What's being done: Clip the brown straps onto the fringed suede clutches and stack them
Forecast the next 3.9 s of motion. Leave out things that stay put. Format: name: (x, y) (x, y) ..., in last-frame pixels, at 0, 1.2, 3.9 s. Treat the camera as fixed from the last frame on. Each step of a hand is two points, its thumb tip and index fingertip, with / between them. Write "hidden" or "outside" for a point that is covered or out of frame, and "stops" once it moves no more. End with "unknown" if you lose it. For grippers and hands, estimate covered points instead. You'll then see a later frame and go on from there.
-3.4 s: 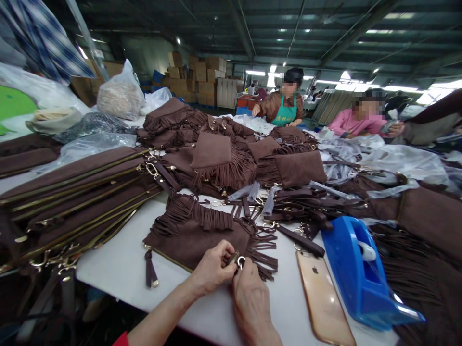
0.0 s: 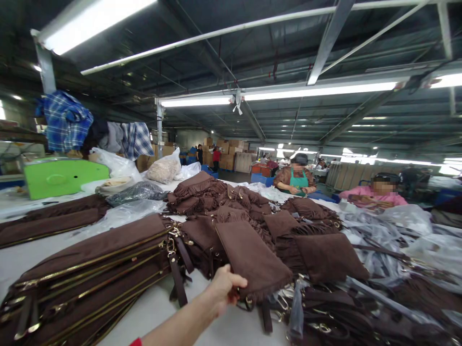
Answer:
brown fringed suede clutch: (251, 258) outside outside
left hand: (244, 281)/(241, 270) outside outside

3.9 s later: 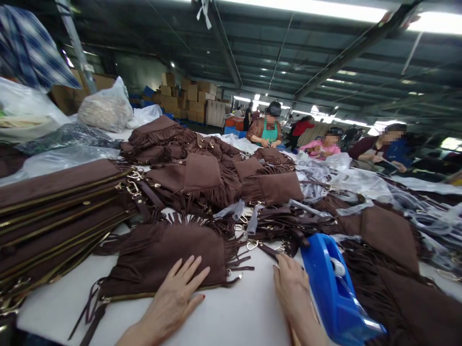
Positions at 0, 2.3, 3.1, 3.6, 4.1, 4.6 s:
brown fringed suede clutch: (170, 258) (169, 264) (166, 267) (174, 249) (164, 260) (163, 274)
brown strap with metal clasp: (276, 256) outside hidden hidden (239, 281) (224, 289)
left hand: (199, 293)/(211, 272) (239, 324)/outside (234, 307)/(234, 304) (195, 242)/(201, 243) (215, 289)/(215, 289) (211, 303)/(216, 299)
right hand: (279, 268)/(275, 258) outside/(231, 337) unknown

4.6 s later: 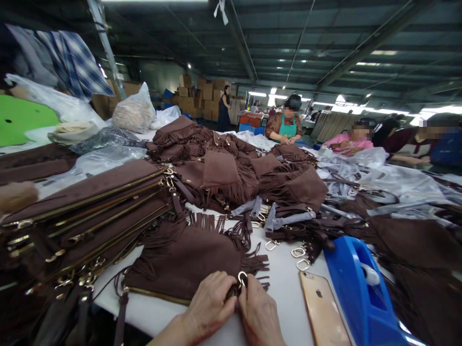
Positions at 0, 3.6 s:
brown fringed suede clutch: (186, 261) (96, 180)
left hand: (230, 293)/(235, 291) (187, 300)/(191, 287)
right hand: (246, 284)/(243, 284) (290, 311)/(287, 295)

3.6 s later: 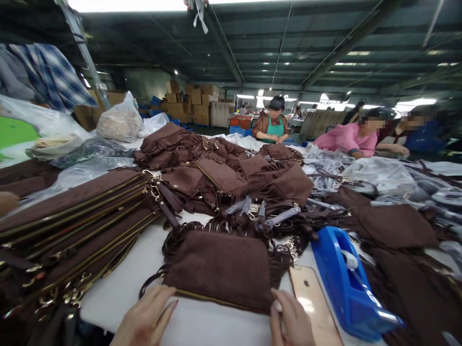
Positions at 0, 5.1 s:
brown fringed suede clutch: (220, 269) (188, 283)
left hand: (178, 305)/(182, 291) outside

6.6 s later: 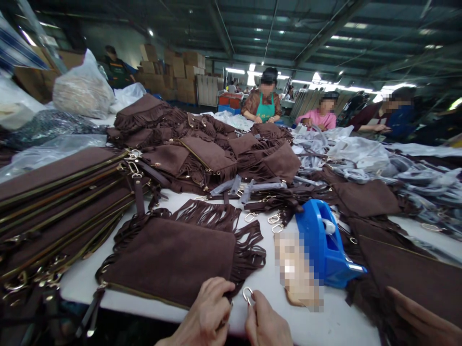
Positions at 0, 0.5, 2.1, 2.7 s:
brown strap with metal clasp: (249, 298) (245, 296) (233, 284) (242, 301)
left hand: (219, 317)/(228, 315) (225, 294)/(231, 289) (227, 276)/(225, 289) (201, 300)/(218, 273)
right hand: (254, 308)/(251, 292) (252, 305)/(247, 291) (234, 289)/(230, 289) (245, 305)/(243, 317)

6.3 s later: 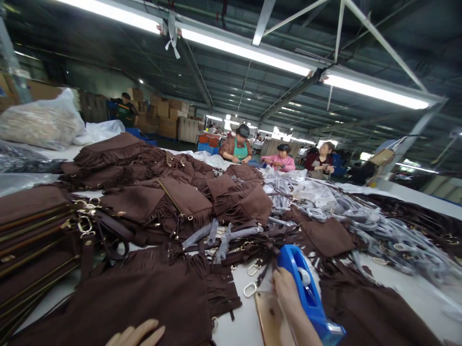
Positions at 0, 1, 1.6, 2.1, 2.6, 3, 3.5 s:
brown fringed suede clutch: hidden (130, 323) (115, 329) (127, 325) stops
brown strap with metal clasp: hidden hidden (271, 301) (259, 329) outside outside outside
brown strap with metal clasp: hidden (224, 310) (241, 313) stops

